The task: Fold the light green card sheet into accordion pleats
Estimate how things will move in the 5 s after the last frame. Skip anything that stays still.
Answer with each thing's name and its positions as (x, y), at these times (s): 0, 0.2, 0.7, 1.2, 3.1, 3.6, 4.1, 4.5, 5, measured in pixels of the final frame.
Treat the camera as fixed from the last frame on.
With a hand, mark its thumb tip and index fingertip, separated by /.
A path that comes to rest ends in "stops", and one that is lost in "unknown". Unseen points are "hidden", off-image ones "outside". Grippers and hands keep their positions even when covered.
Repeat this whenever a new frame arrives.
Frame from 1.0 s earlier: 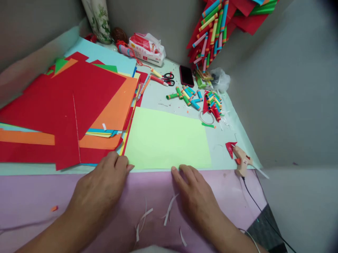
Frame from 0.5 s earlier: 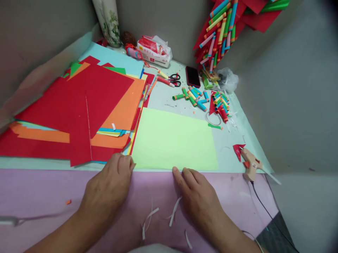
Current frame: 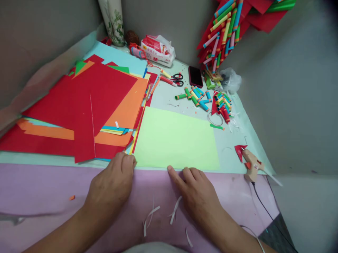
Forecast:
light green card sheet: (176, 140) (176, 140) (177, 140) (177, 140) (177, 138) (178, 141) (177, 143) (178, 143) (184, 146)
left hand: (128, 166)/(131, 168) (128, 166)/(131, 168) (123, 168)/(130, 170) (150, 198)/(161, 178) (152, 190)/(158, 171) (147, 191)/(148, 172) (142, 187)/(149, 176) (161, 176)/(168, 171) (162, 177)/(173, 176)
right hand: (190, 189)/(170, 169) (189, 188)/(167, 169) (187, 183)/(161, 169) (184, 179)/(161, 168) (227, 184)/(218, 168) (220, 184)/(217, 169) (216, 178)/(215, 172) (206, 178)/(198, 174) (225, 180)/(217, 176)

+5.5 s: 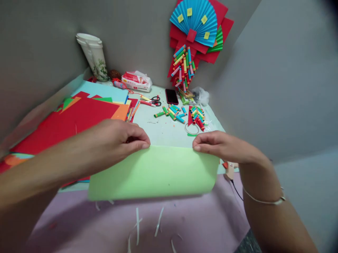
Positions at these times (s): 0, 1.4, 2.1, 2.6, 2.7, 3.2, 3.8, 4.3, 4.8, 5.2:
light green card sheet: (157, 171) (151, 176) (154, 175) (156, 176) (156, 176) (154, 177) (157, 179) stops
left hand: (145, 146)/(143, 149) (143, 142)/(143, 146) (145, 140)/(146, 143) (155, 141)/(156, 145) (156, 142)/(156, 146) (154, 144)/(155, 146) (156, 148)/(160, 148) (156, 150)/(161, 149) stops
right hand: (196, 151)/(199, 156) (177, 178)/(162, 181) (172, 144)/(170, 144) (173, 145)/(171, 147) (175, 145)/(173, 147) (183, 147)/(181, 150) (193, 150)/(188, 152) (194, 151)/(188, 152) stops

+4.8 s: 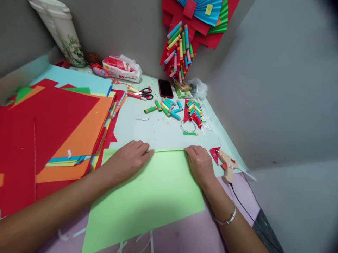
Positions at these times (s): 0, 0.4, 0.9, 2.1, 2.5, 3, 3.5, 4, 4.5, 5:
left hand: (145, 155)/(152, 153) (145, 155)/(152, 152) (145, 155)/(151, 152) (146, 154)/(156, 151) (146, 154)/(157, 150) (147, 154)/(159, 150) (149, 153)/(162, 149) (149, 154)/(164, 150) stops

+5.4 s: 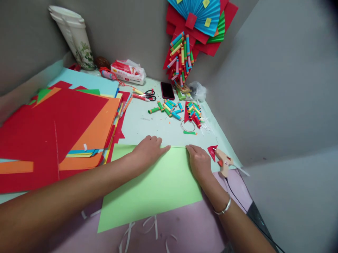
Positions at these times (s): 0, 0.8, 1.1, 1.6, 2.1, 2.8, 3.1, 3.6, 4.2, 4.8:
left hand: (156, 149)/(168, 147) (157, 149)/(168, 147) (157, 149)/(168, 147) (155, 149)/(168, 147) (155, 149)/(168, 147) (156, 153)/(164, 148) (145, 150)/(148, 149) (135, 150)/(139, 153) (129, 152)/(132, 155) (123, 153)/(128, 156)
right hand: (192, 151)/(187, 147) (176, 151)/(172, 146) (176, 151)/(171, 147) (186, 152)/(181, 146) (192, 153)/(187, 148) (178, 155)/(171, 147) (178, 156)/(172, 147) (178, 156)/(172, 147) (180, 157)/(173, 149) (180, 159)/(173, 150)

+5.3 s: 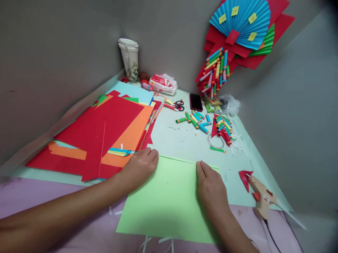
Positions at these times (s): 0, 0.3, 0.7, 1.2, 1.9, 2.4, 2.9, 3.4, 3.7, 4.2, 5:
light green card sheet: (173, 194) (172, 193) (173, 193) (173, 193) (176, 192) (172, 192) (169, 191) (174, 191) (178, 193) (180, 196) (175, 191)
left hand: (150, 157)/(154, 157) (149, 158)/(154, 157) (148, 161)/(155, 153) (147, 166)/(155, 153) (149, 166)/(159, 154) (150, 166)/(160, 153) (148, 165)/(159, 153) (146, 166)/(154, 154) (186, 182)/(184, 163) (174, 177)/(168, 157) (166, 153)/(165, 153)
right hand: (205, 176)/(198, 164) (205, 177)/(198, 164) (206, 177)/(198, 164) (208, 178)/(201, 165) (218, 177)/(210, 164) (171, 166)/(166, 159) (205, 173)/(198, 161) (219, 177)/(213, 164) (218, 178)/(211, 165) (220, 180)/(213, 167) (203, 161)/(199, 161)

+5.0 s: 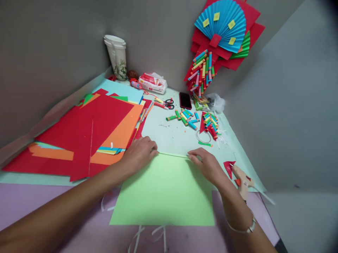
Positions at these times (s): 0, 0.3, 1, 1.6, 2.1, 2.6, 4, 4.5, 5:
light green card sheet: (166, 186) (164, 186) (188, 141) (169, 159) (171, 158) (171, 157) (168, 156) stops
left hand: (156, 150)/(156, 151) (155, 151)/(155, 152) (154, 127)/(158, 128) (153, 185)/(157, 187) (164, 183)/(164, 187) (175, 181)/(171, 186) stops
right hand: (192, 156)/(188, 156) (186, 158)/(185, 157) (234, 136)/(230, 134) (190, 187)/(185, 188) (189, 188)/(187, 188) (194, 187)/(191, 188) (211, 183)/(210, 188) stops

